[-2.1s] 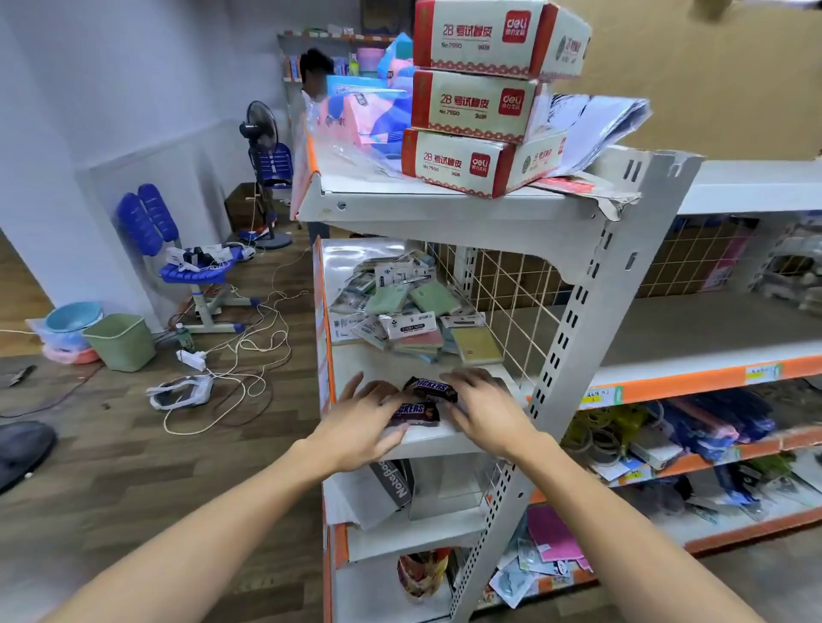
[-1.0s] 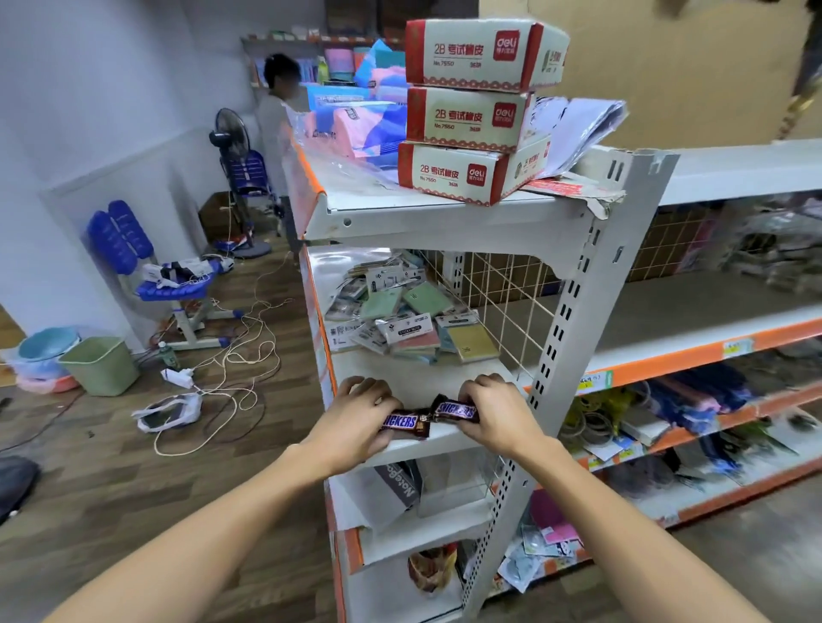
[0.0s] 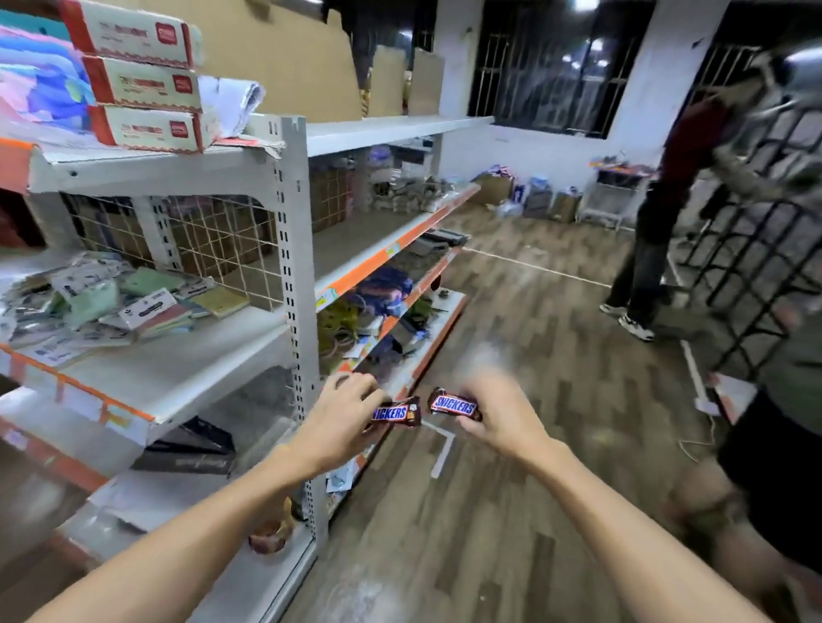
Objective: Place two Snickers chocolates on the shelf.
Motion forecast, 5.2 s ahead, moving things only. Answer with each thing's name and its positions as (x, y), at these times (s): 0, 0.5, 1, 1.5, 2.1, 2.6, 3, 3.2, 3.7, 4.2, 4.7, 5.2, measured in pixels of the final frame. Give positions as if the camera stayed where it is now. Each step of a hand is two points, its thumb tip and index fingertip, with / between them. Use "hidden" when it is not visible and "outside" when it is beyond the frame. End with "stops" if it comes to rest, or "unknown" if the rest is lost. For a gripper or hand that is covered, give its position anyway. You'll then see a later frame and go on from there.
Snickers bar: (392, 412) (634, 477) outside outside hidden hidden hidden hidden hidden hidden hidden hidden
Snickers bar: (456, 405) (728, 515) outside hidden hidden hidden hidden hidden hidden hidden hidden hidden
left hand: (384, 424)/(383, 406) (617, 487)/(614, 466) outside outside unknown
right hand: (462, 426)/(468, 403) (726, 538)/(742, 517) outside unknown

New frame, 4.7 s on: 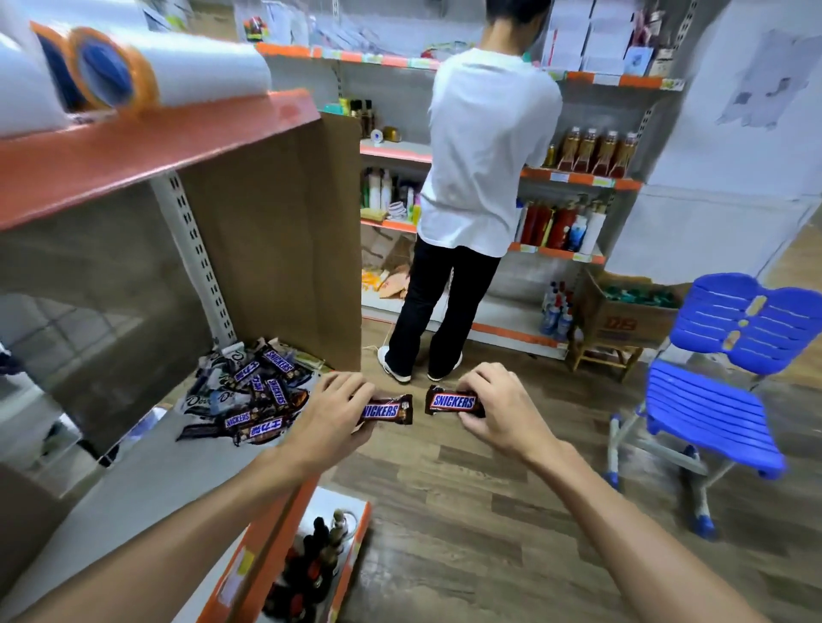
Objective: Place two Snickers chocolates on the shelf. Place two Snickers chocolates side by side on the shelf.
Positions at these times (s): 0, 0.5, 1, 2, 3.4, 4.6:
Snickers bar: (383, 410) (309, 389) (185, 491) (212, 549) (223, 529) (212, 551)
Snickers bar: (455, 401) (369, 357) (254, 424) (256, 484) (259, 472) (253, 488)
left hand: (374, 424)/(375, 402) (305, 406)/(299, 384) (185, 515)/(169, 492) (221, 573)/(202, 557) (229, 530)/(175, 518) (222, 586)/(200, 578)
right hand: (463, 411)/(463, 395) (378, 361)/(375, 349) (269, 427)/(254, 413) (265, 479)/(249, 477) (271, 466)/(229, 444) (267, 480)/(256, 475)

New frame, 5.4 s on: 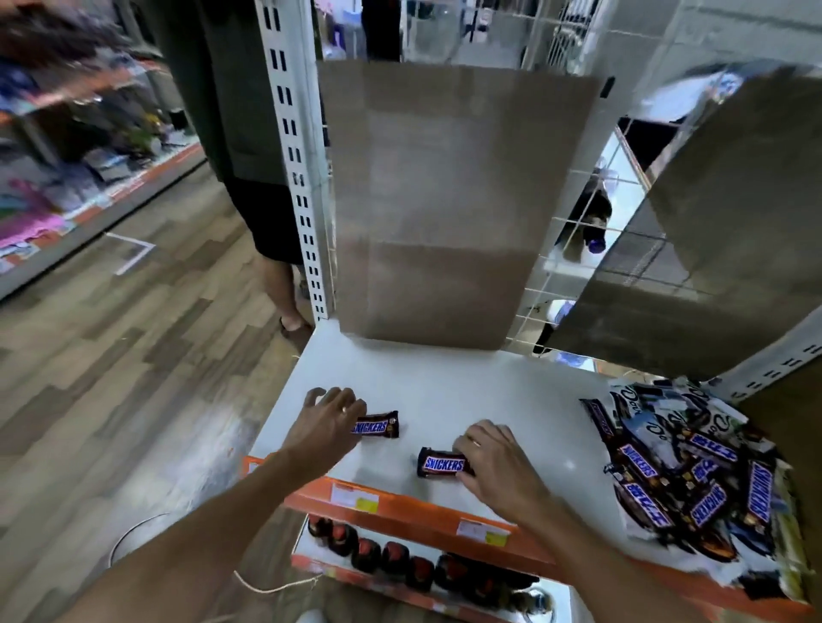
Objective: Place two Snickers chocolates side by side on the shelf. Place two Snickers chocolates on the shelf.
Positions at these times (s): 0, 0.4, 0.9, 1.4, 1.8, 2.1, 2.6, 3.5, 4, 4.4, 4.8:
Snickers bar: (372, 425) (357, 382) (356, 338) (352, 325) (348, 319) hidden hidden hidden (348, 313) stops
Snickers bar: (444, 464) (390, 418) (357, 366) (353, 339) (347, 330) stops
left hand: (350, 446)/(354, 422) (341, 393)/(339, 374) (341, 339)/(344, 326) (330, 315)/(338, 310) (327, 307)/(331, 311) (328, 307)/(330, 313) (328, 307)/(331, 310) (337, 344)/(341, 315) (431, 395)/(434, 349) (560, 442)/(565, 394) (671, 478)/(669, 433)
right hand: (462, 487)/(462, 464) (404, 430)/(404, 414) (379, 374)/(374, 362) (377, 343)/(370, 334) (364, 334)/(365, 328) (358, 331)/(357, 323) (351, 329)/(355, 318) (367, 352)/(370, 330) (467, 396)/(475, 357) (621, 462)/(626, 431) (740, 528)/(758, 496)

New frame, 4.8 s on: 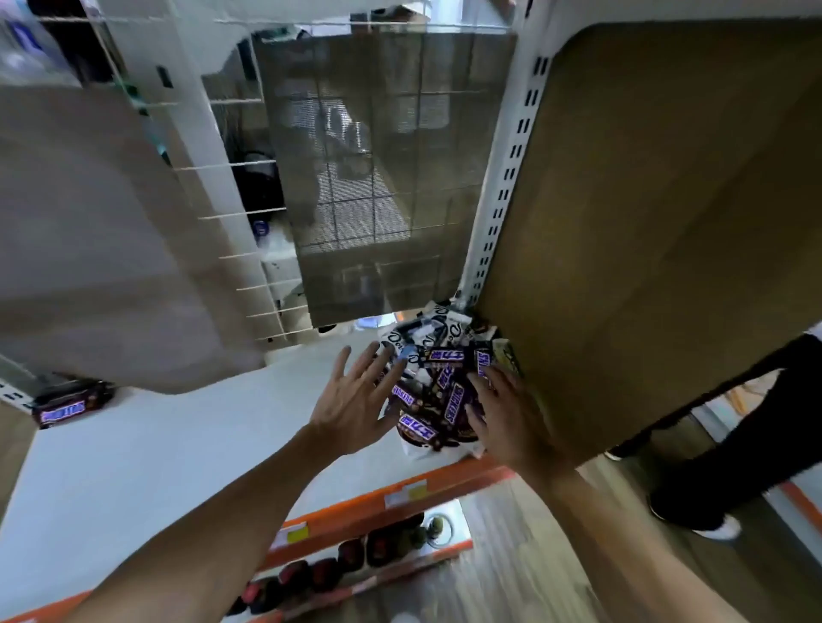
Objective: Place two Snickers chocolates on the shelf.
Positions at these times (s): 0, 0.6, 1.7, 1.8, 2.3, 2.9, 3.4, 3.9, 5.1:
Snickers bar: (446, 356) (449, 355) (381, 371) (363, 381) (293, 453) (298, 453) (295, 451) (294, 458) (239, 486)
Snickers bar: (455, 403) (452, 407) (453, 389) (440, 392) (377, 455) (368, 453) (369, 457) (365, 458) (304, 456)
left hand: (401, 404)/(399, 365) (425, 387)/(430, 350) (366, 396)/(359, 372) (346, 404)/(340, 387) (275, 480)/(265, 476) (280, 468)/(273, 475) (286, 490)/(274, 465) (272, 471)/(276, 450) (211, 524)/(216, 488)
right hand: (469, 410)/(475, 379) (463, 430)/(457, 389) (455, 408)/(447, 377) (445, 406)/(433, 372) (379, 449)/(371, 421) (370, 468)/(378, 444) (381, 465)/(387, 449) (380, 459)/(375, 441) (317, 463)/(321, 442)

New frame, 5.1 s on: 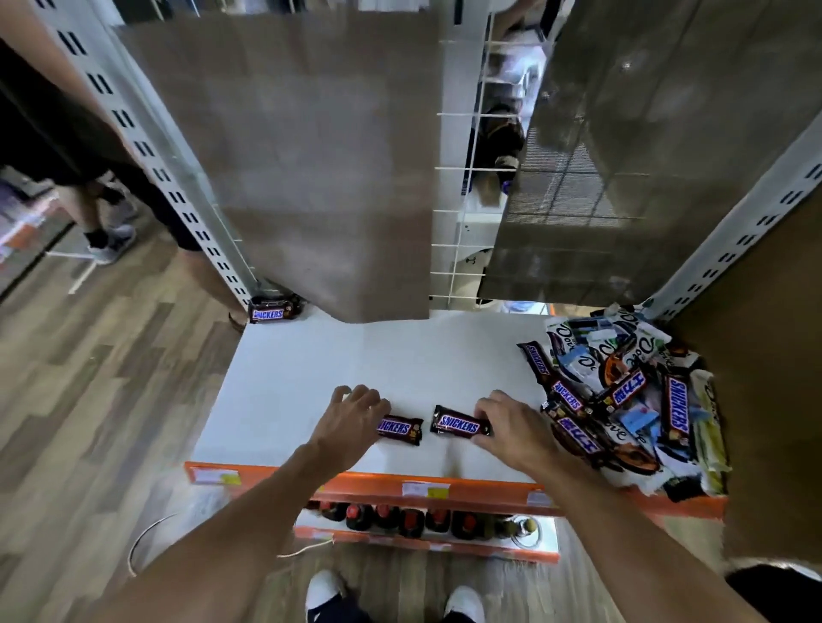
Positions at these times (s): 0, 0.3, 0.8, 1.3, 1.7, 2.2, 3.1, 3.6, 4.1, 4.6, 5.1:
Snickers bar: (396, 428) (337, 412) (275, 368) (269, 340) (269, 333) stops
Snickers bar: (459, 423) (393, 404) (309, 357) (278, 327) (275, 322) stops
Snickers bar: (566, 396) (566, 396) (566, 396) (566, 396) (566, 396) (566, 396) (566, 396) (566, 396) (565, 397) (560, 399) (509, 392)
left hand: (366, 451)/(376, 422) (323, 439)/(318, 414) (255, 386)/(259, 364) (257, 352)/(255, 326) (256, 344)/(254, 330) (255, 339)/(257, 327) (368, 398)/(376, 358) (533, 448)/(554, 409) (538, 422)/(569, 392) (547, 417)/(563, 388) (506, 398)/(499, 388)
right hand: (470, 434)/(476, 415) (403, 413)/(412, 394) (319, 362)/(327, 346) (294, 327)/(291, 313) (294, 321)/(292, 315) (297, 318)/(288, 312) (439, 403)/(445, 371) (643, 479)/(653, 449) (676, 443)/(681, 422) (643, 413)/(614, 374) (587, 434)/(595, 413)

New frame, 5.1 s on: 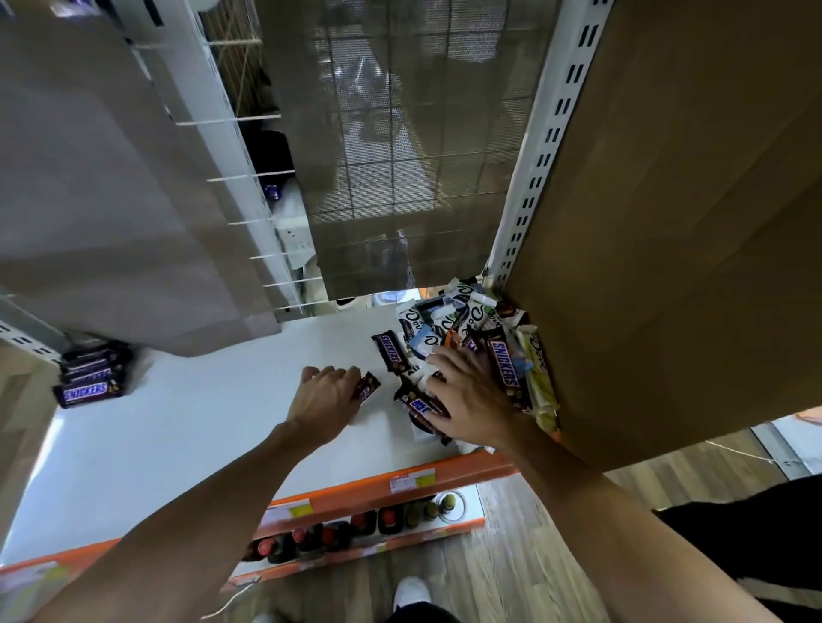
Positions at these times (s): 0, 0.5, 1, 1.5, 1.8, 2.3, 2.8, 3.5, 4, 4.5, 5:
Snickers bar: (363, 388) (351, 404) (334, 412) (318, 419) (313, 420) (299, 424) (291, 430) (288, 432) (304, 436) (301, 437) (288, 438)
Snickers bar: (390, 351) (390, 351) (388, 350) (369, 363) (364, 391) (365, 396) (353, 408) (361, 401) (357, 400) (360, 408) (361, 416)
left hand: (357, 396)/(349, 387) (350, 415)/(340, 390) (325, 432)/(314, 415) (307, 442)/(296, 425) (300, 430)/(295, 412) (302, 436)/(283, 417) (290, 438)/(271, 424) (277, 434)/(270, 425) (290, 452)/(297, 418) (273, 446)/(279, 423) (270, 460)/(259, 441)
right hand: (428, 411)/(435, 389) (424, 431)/(446, 407) (389, 366)/(393, 356) (382, 366)/(374, 357) (371, 381)/(365, 369) (356, 406)/(361, 376) (357, 412)/(361, 387) (368, 388)/(367, 383) (362, 414)/(365, 390) (350, 411)/(350, 384) (373, 412)/(359, 397)

